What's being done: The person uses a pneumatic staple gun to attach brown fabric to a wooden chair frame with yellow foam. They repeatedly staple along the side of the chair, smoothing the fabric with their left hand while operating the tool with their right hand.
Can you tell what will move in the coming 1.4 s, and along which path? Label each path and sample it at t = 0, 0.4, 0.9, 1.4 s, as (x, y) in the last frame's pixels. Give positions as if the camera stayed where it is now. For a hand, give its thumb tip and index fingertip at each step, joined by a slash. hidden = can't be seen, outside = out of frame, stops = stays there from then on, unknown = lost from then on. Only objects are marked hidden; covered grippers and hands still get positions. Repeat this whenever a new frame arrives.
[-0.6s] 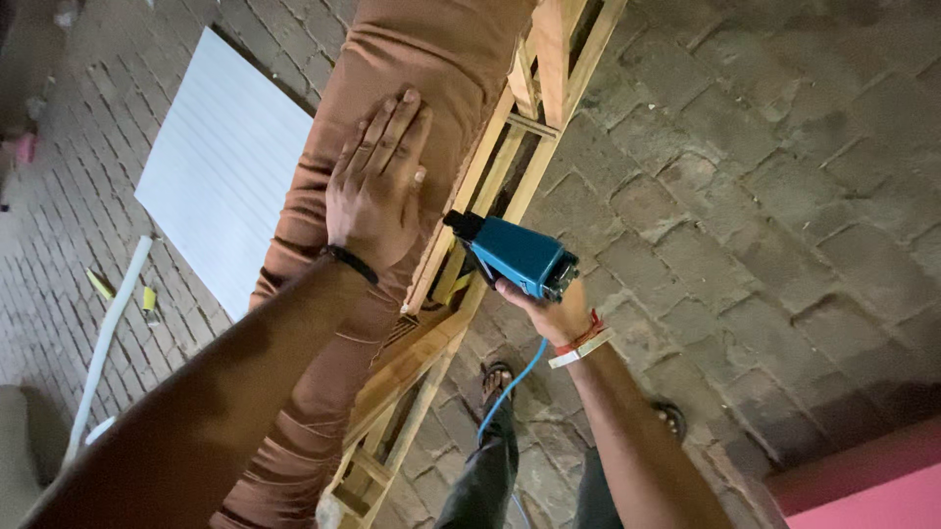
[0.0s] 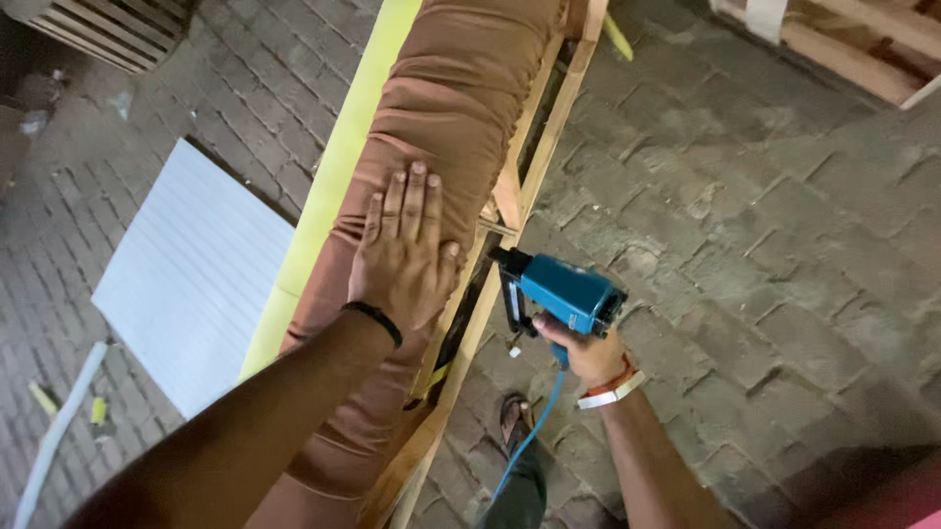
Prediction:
blue pneumatic staple gun: (563, 292) (535, 281) (518, 303) (506, 327)
left hand: (450, 243)/(427, 177) (460, 269)/(446, 192) (467, 273)/(447, 180) (440, 262)/(440, 182)
right hand: (541, 323)/(553, 306) (516, 312)/(522, 297) (506, 332)/(520, 300) (495, 360)/(511, 322)

